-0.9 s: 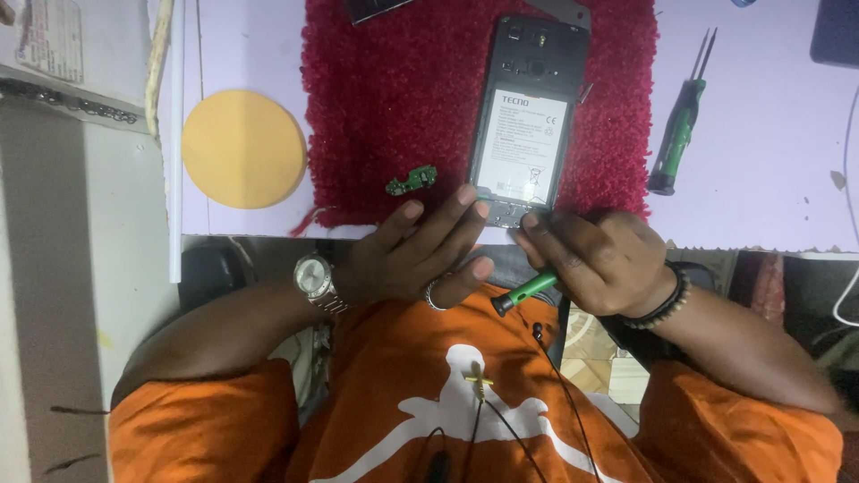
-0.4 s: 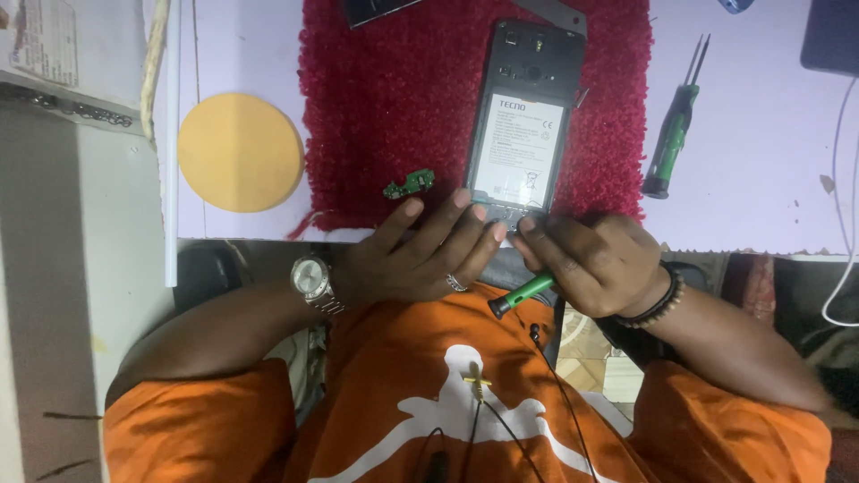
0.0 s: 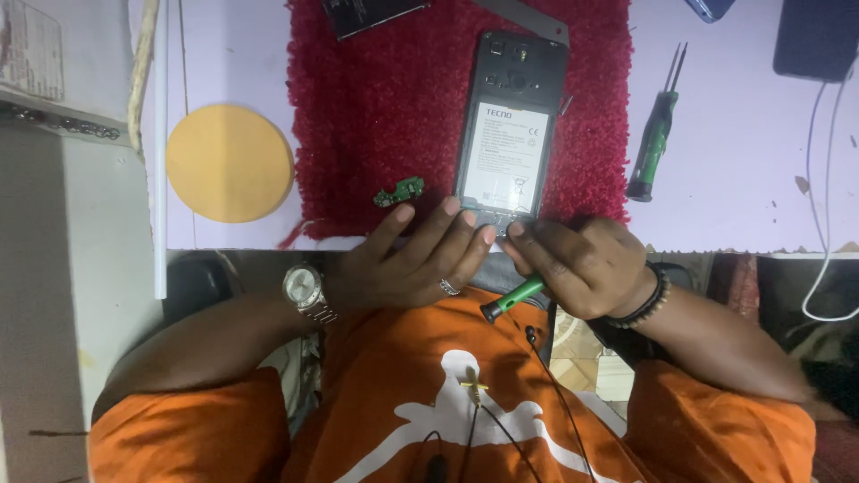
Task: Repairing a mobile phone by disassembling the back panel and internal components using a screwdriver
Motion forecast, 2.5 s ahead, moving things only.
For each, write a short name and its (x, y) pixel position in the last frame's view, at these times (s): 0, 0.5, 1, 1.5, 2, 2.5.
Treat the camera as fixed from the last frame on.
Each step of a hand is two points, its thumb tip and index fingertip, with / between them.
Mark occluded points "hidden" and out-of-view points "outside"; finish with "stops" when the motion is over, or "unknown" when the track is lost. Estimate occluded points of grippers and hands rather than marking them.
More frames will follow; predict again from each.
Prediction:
green-handled precision screwdriver: (528, 288) (527, 292) (614, 325) (610, 304) (600, 302) (627, 274)
left hand: (466, 260)/(490, 229) (469, 248)/(489, 229) (476, 240)/(490, 225) (482, 233)/(483, 224) (473, 236)/(488, 226) (487, 238)/(490, 226)
right hand: (519, 241)/(515, 231) (519, 244)/(516, 234) (586, 313)/(604, 266) (577, 274)/(583, 277) (557, 286)/(559, 286) (595, 227)/(593, 235)

